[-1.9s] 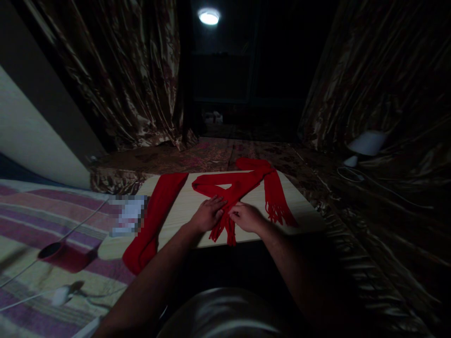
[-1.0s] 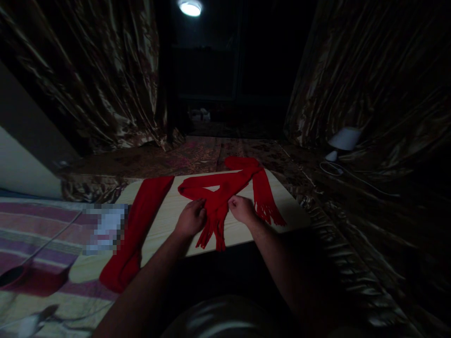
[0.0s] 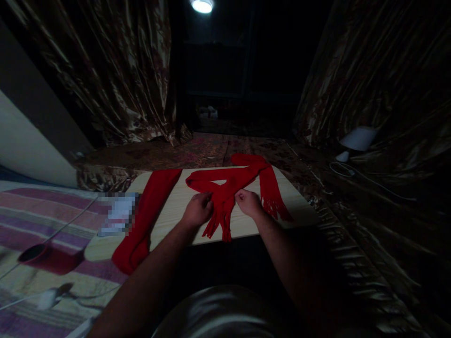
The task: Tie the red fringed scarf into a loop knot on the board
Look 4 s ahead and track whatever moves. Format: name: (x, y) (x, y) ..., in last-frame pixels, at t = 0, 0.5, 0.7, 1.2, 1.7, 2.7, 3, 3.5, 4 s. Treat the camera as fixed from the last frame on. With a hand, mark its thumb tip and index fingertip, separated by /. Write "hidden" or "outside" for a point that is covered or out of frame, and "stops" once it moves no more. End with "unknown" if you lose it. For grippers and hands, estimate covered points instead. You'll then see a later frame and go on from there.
right hand: (238, 197)/(236, 199) (238, 197)/(235, 199) (238, 197)/(235, 199) (247, 192)/(244, 192) (279, 198)/(273, 197) (271, 205)/(264, 205) (272, 214)/(267, 219) (271, 201)/(262, 201) (277, 215)/(274, 220)

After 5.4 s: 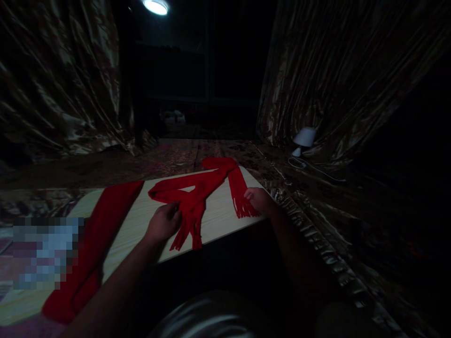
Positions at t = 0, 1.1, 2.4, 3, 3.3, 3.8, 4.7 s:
right hand: (252, 200)/(243, 199) (236, 193)/(238, 192) (238, 190)/(239, 192) (238, 196)/(237, 197) (235, 194)/(235, 194) (239, 196)/(233, 189) (251, 199)/(245, 200)

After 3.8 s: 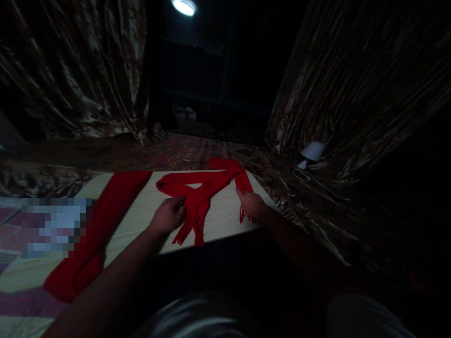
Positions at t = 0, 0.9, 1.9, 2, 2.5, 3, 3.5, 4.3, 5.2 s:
red fringed scarf: (212, 183) (212, 185) (212, 185) (212, 183) (203, 189) stops
left hand: (185, 206)/(185, 198) (185, 206)/(185, 198) (184, 206)/(185, 198) (182, 206)/(184, 197) (178, 206)/(181, 201) (182, 208)/(185, 192) (183, 209)/(186, 188) (171, 195)/(166, 184) (161, 189)/(160, 195)
right hand: (244, 200)/(238, 192) (255, 205)/(249, 205) (225, 198)/(224, 191) (219, 199)/(217, 192) (214, 199)/(213, 187) (212, 200)/(205, 184) (212, 202)/(201, 190) (221, 194)/(220, 189) (235, 188)/(236, 184)

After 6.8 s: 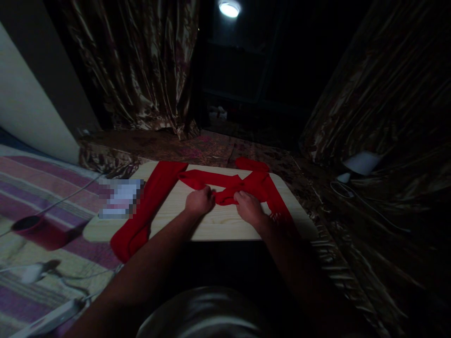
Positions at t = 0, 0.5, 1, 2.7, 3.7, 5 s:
red fringed scarf: (233, 186) (235, 184) (232, 183) (254, 183) (254, 190) (242, 163)
left hand: (213, 196)/(209, 194) (214, 196)/(211, 195) (214, 196)/(212, 195) (207, 189)/(193, 169) (212, 197)/(211, 186) (188, 169)/(187, 170)
right hand: (240, 202)/(235, 200) (227, 193)/(234, 198) (231, 199)/(223, 188) (311, 170)/(297, 167) (270, 198)/(268, 194) (255, 171)/(253, 164)

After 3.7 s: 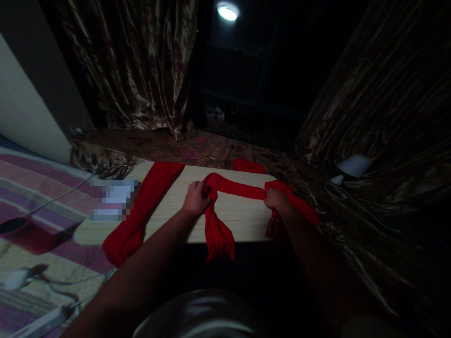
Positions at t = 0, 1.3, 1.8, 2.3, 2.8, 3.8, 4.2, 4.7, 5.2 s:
red fringed scarf: (250, 192) (238, 165) (235, 170) (235, 182) (229, 177) (240, 179) (239, 184) (239, 183) (240, 166)
left hand: (209, 198)/(207, 187) (185, 170)/(184, 171) (221, 184)/(213, 181) (204, 194)/(198, 189) unknown
right hand: (266, 199)/(265, 196) (252, 172)/(250, 165) (249, 168)/(246, 166) (243, 177)/(239, 176) (239, 178)/(238, 172) (220, 219)/(212, 216) (232, 222)/(225, 220) (250, 188)/(249, 179) (261, 170)/(259, 165)

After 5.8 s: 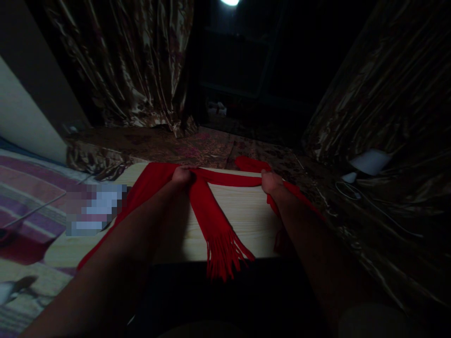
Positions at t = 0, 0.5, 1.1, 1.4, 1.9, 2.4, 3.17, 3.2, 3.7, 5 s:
left hand: (190, 175)/(196, 167) (203, 179)/(205, 172) (220, 200)/(217, 187) (220, 200)/(217, 188) unknown
right hand: (266, 178)/(263, 175) (259, 183)/(257, 177) (235, 198)/(236, 195) stops

